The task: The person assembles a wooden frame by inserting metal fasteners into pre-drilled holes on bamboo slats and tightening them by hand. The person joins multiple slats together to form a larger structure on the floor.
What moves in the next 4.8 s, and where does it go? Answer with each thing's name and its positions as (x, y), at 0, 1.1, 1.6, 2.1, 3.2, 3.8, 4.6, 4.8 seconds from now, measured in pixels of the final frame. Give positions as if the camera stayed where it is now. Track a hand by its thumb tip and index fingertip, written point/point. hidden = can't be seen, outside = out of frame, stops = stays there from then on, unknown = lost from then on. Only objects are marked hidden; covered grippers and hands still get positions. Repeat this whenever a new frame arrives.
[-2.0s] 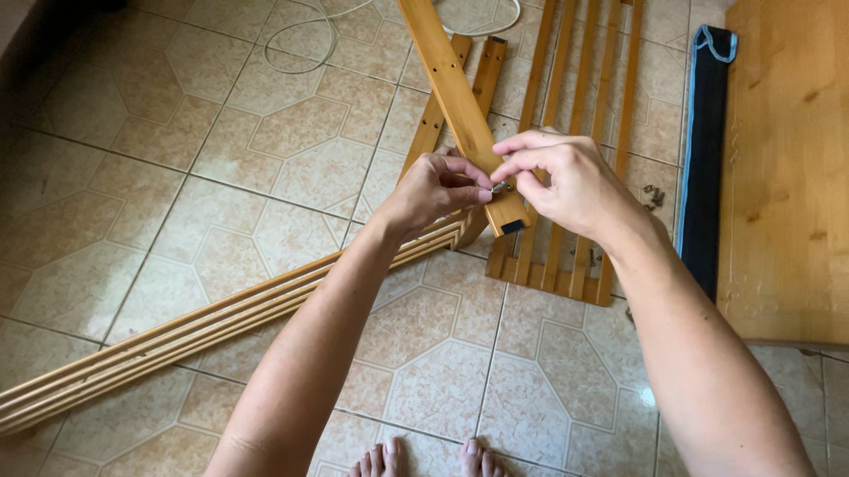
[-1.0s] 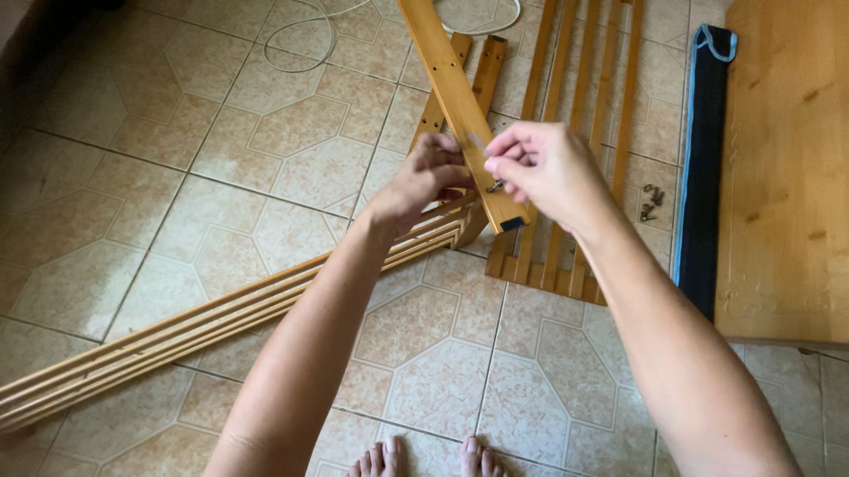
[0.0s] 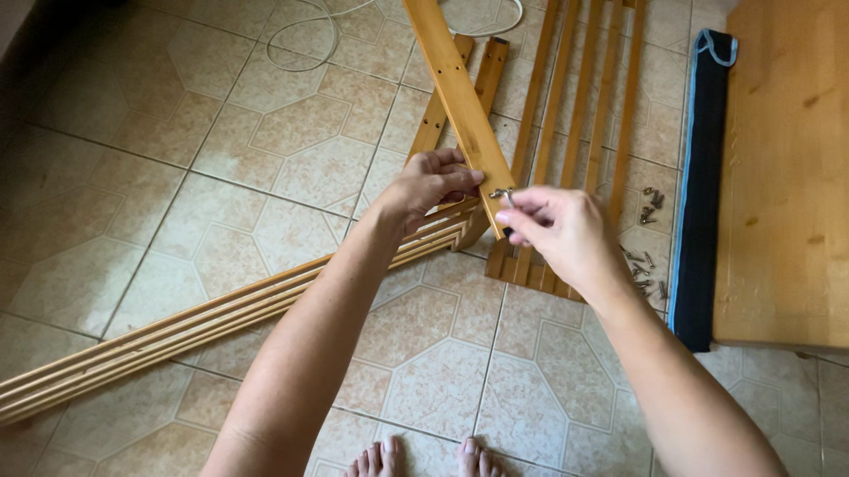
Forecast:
small metal hex key: (509, 200) (516, 224) (496, 225) (501, 214) (503, 185) (470, 211) (500, 199) (500, 199)
left hand: (479, 175)/(482, 165) (480, 173)/(483, 164) (479, 179)/(470, 140) (497, 196)/(504, 191) (495, 191)/(495, 189) (477, 176)/(477, 153) (482, 181)/(481, 161) (485, 182)/(484, 161)
right hand: (505, 215)/(510, 194) (503, 190)/(480, 188) (482, 191)/(470, 138) (478, 214)/(474, 147) (503, 172)/(513, 166) (487, 195)/(467, 194) (503, 191)/(506, 178) (499, 195)/(504, 183)

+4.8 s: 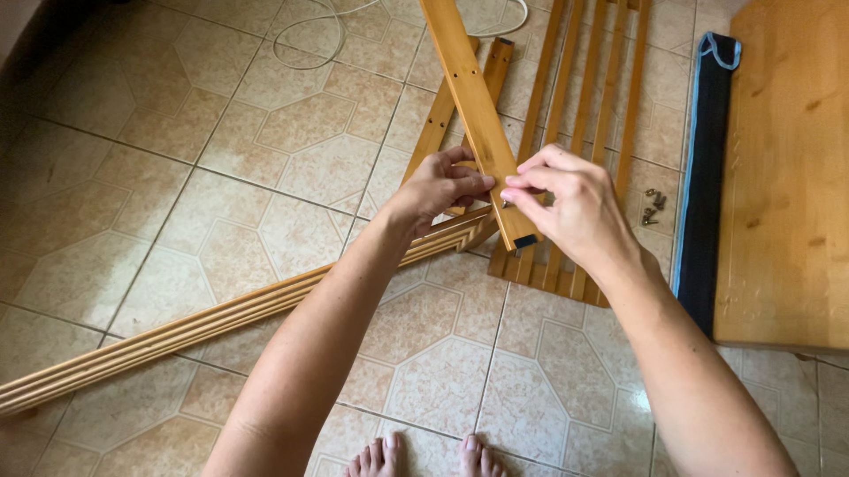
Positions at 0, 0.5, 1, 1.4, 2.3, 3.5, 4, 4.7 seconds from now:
small metal hex key: (505, 200) (494, 164) (489, 220) (512, 229) (505, 204) (517, 236) (514, 224) (509, 207)
left hand: (490, 183)/(489, 162) (494, 174)/(492, 161) (491, 177)/(487, 159) (493, 177)/(487, 159) (483, 189)/(460, 149) (501, 227)/(495, 217) (499, 248)/(496, 189) (509, 248)/(494, 187)
right hand: (505, 195)/(509, 184) (500, 201)/(490, 191) (513, 194)/(494, 193) (510, 232)/(505, 187) (521, 206)/(504, 207) (525, 214)/(512, 177) (506, 214)/(497, 213) (520, 197)/(505, 189)

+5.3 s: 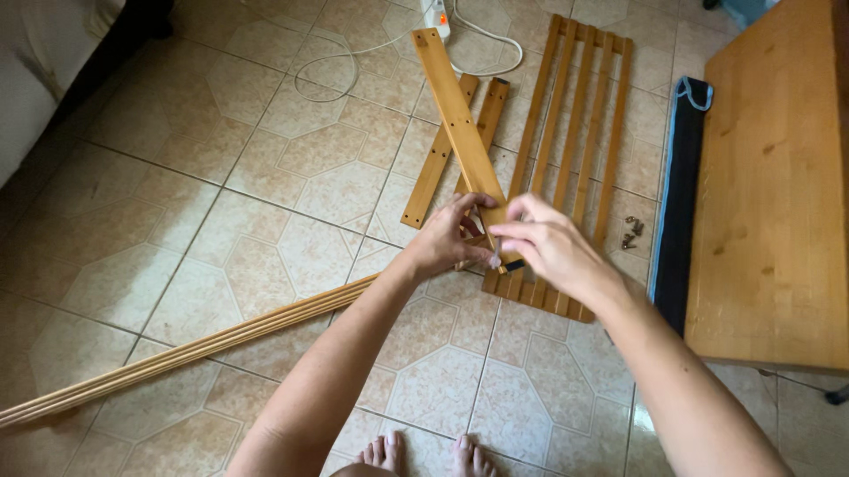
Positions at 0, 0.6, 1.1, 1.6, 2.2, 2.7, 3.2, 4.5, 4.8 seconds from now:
small metal hex key: (495, 246) (498, 231) (500, 220) (504, 232) (480, 250) (496, 226) hidden (491, 207) (488, 207)
left hand: (494, 266)/(492, 207) (497, 264)/(489, 204) (498, 262)/(490, 197) (492, 260)/(475, 190) (470, 250)/(458, 247) (462, 248)/(453, 249) (459, 250)/(452, 247) (458, 243)/(453, 240) (459, 244)/(454, 240)
right hand: (499, 245)/(485, 233) (481, 210)/(481, 209) (512, 208)/(491, 202) (510, 239)/(508, 220) (486, 258)/(470, 235) (501, 189)/(498, 188) (453, 257)/(439, 233) (503, 191)/(513, 201) (503, 247)/(514, 221)

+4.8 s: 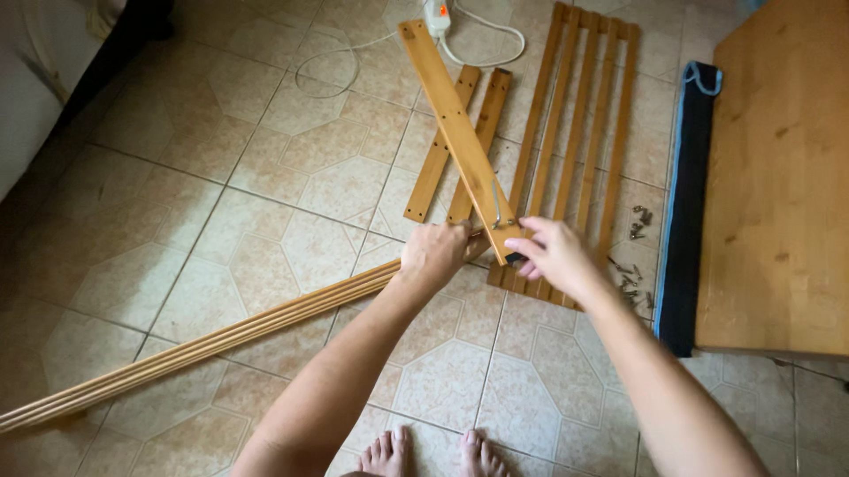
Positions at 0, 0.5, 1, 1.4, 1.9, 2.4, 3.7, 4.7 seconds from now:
small metal hex key: (496, 203) (496, 203) (496, 203) (496, 203) (495, 211) hidden (498, 248) hidden
left hand: (464, 241)/(459, 237) (467, 239)/(457, 237) (460, 198)/(484, 212) (462, 172)/(483, 180) (463, 175)/(485, 180) (468, 171)/(494, 182) (470, 171)/(485, 179) (483, 184)/(487, 183)
right hand: (510, 243)/(520, 217) (511, 238)/(515, 221) (475, 254)/(490, 228) (473, 247)/(492, 212) (502, 239)/(479, 201) (495, 233)/(499, 222) (499, 256)/(479, 240) (460, 226)/(477, 225)

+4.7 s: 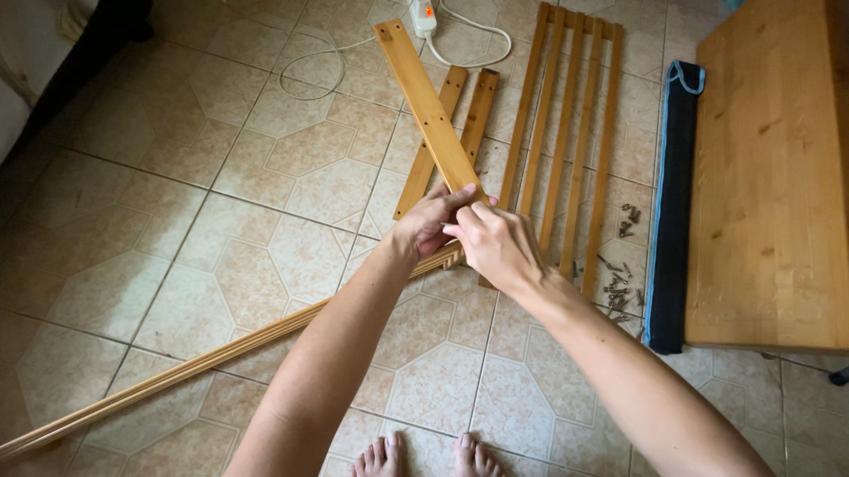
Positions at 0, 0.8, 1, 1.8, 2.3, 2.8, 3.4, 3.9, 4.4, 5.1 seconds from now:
long bamboo plank with black end cap: (443, 143) (443, 147) (443, 148) (444, 150) (443, 157) (433, 155) (449, 153) (452, 157) stops
slatted bamboo shelf panel: (239, 347) (240, 346) (240, 345) (239, 331) (241, 333) (239, 327) (226, 302) (232, 292) (233, 283) (220, 286)
small metal hex key: hidden hidden (520, 200) (514, 244) (512, 255) hidden hidden hidden (505, 213) (509, 259)
left hand: (471, 185)/(476, 183) (471, 191)/(478, 184) (472, 194)/(482, 189) (477, 205)/(471, 202) (444, 276)/(470, 216) (446, 269)/(454, 250) (438, 265)/(434, 265) (443, 276)/(444, 268) (449, 278)/(447, 256) (458, 269)/(442, 253)
right hand: (449, 228)/(466, 227) (468, 193)/(467, 198) (503, 198)/(500, 205) (499, 245)/(496, 244) (514, 226)/(501, 232) (452, 203)/(447, 216) (445, 197)/(440, 205) (495, 206)/(478, 203) (526, 211)/(519, 204) (514, 233)/(505, 234)

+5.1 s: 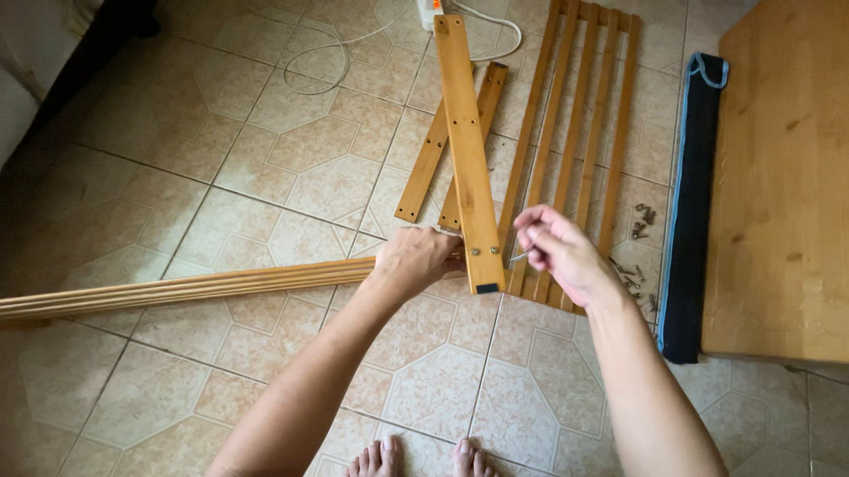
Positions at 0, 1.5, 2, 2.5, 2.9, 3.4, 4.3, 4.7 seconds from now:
long bamboo plank with black end cap: (468, 152) (509, 88) (488, 124) (482, 142) (484, 144) (484, 141) (491, 141) (498, 133)
slatted bamboo shelf panel: (232, 281) (254, 298) (239, 279) (227, 240) (224, 230) (227, 230) (219, 231) (230, 227)
small metal hex key: (520, 257) hidden hidden hidden hidden hidden (533, 210) (494, 209)
left hand: (468, 267)/(452, 251) (483, 260)/(477, 229) (443, 248)/(458, 240) (446, 267)/(447, 253) (440, 271)/(451, 252) (447, 269)/(452, 246) (461, 259)/(465, 201) (479, 216)/(472, 194)
right hand: (526, 231)/(516, 231) (490, 173)/(514, 186) (528, 160)/(496, 200) (505, 159)/(454, 196) (511, 168)/(456, 191) (516, 239)/(508, 212) (546, 210)/(567, 174) (506, 206)/(527, 172)

